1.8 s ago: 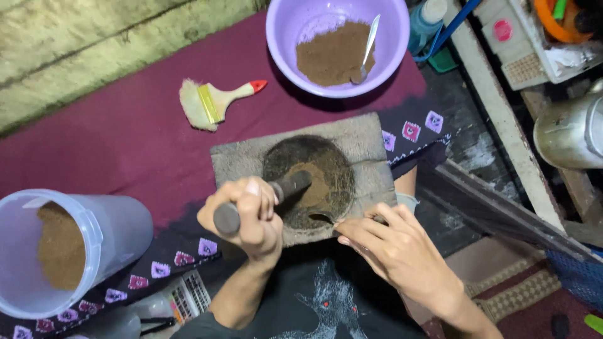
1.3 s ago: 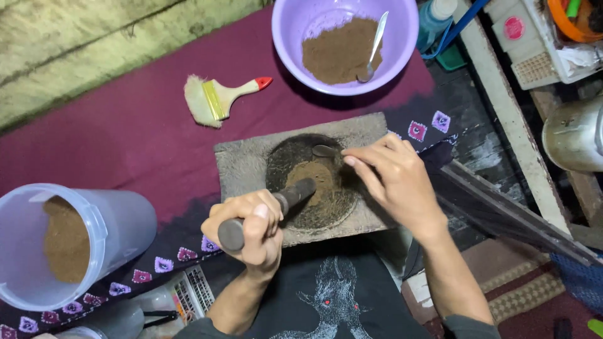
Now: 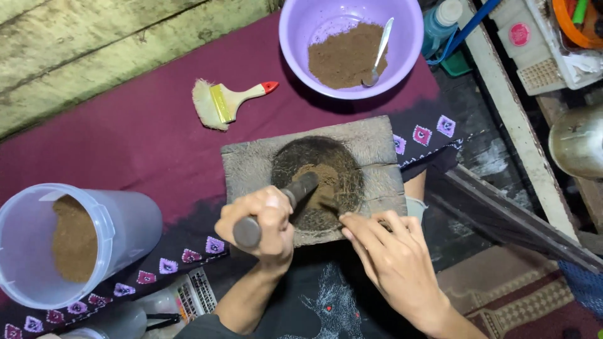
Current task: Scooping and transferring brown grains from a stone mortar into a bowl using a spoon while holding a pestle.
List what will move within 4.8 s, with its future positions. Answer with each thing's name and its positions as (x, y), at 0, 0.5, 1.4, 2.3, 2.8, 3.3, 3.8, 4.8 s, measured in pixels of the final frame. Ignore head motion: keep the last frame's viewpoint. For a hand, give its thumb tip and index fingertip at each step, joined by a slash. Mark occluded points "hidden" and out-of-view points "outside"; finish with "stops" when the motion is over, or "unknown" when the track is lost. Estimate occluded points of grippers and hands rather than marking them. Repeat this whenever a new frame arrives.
long dark pestle: (285, 200) (287, 207) (291, 205) (259, 199) (246, 194) (246, 195) stops
dark metal spoon: (340, 214) (361, 171) (364, 183) (325, 168) (339, 156) (328, 169) (325, 175) (314, 167)
left hand: (279, 208)/(274, 230) (278, 212)/(276, 235) (290, 205)/(283, 239) (238, 209)/(238, 232) (218, 205)/(219, 228) (217, 207)/(219, 227) (218, 210)/(221, 232) (219, 206)/(222, 232)
right hand: (346, 235)/(341, 218) (371, 174)/(366, 167) (374, 191)/(371, 182) (342, 178)/(326, 162) (346, 175)/(345, 163) (333, 190)/(335, 174) (331, 195)/(329, 177) (333, 174)/(319, 160)

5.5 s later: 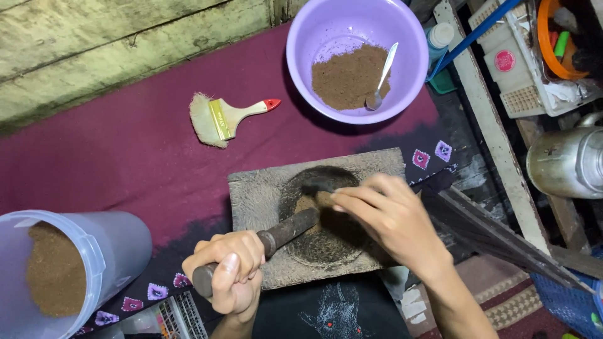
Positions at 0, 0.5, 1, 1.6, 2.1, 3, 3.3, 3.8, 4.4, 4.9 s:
long dark pestle: (267, 242) (277, 253) (296, 251) (305, 244) (306, 243) (235, 240) (231, 236) stops
dark metal spoon: (329, 199) (347, 216) (343, 226) (364, 238) (367, 234) (333, 233) (337, 250) (377, 229) (349, 216) (376, 211)
left hand: (238, 257)/(241, 279) (249, 291)/(243, 307) (278, 292)/(281, 309) (308, 266)/(310, 258) (299, 254)/(302, 267) (145, 257)/(162, 280) (142, 247)/(155, 265) stops
right hand: (342, 213)/(335, 197) (351, 225)/(350, 220) (346, 234)/(343, 225) (369, 260)/(365, 241) (375, 241)/(371, 231) (336, 240)/(331, 232) (334, 260)/(333, 251) (392, 237)/(383, 229) (354, 220)/(350, 212) (390, 213)/(383, 209)

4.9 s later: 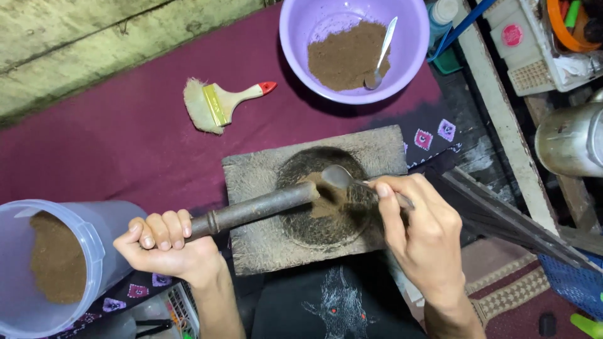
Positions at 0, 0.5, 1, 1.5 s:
dark metal spoon: (369, 186) (340, 196) (359, 195) (366, 196)
right hand: (384, 189)/(377, 185) (342, 203)/(343, 199) (369, 189)/(363, 188) (380, 192)/(373, 189)

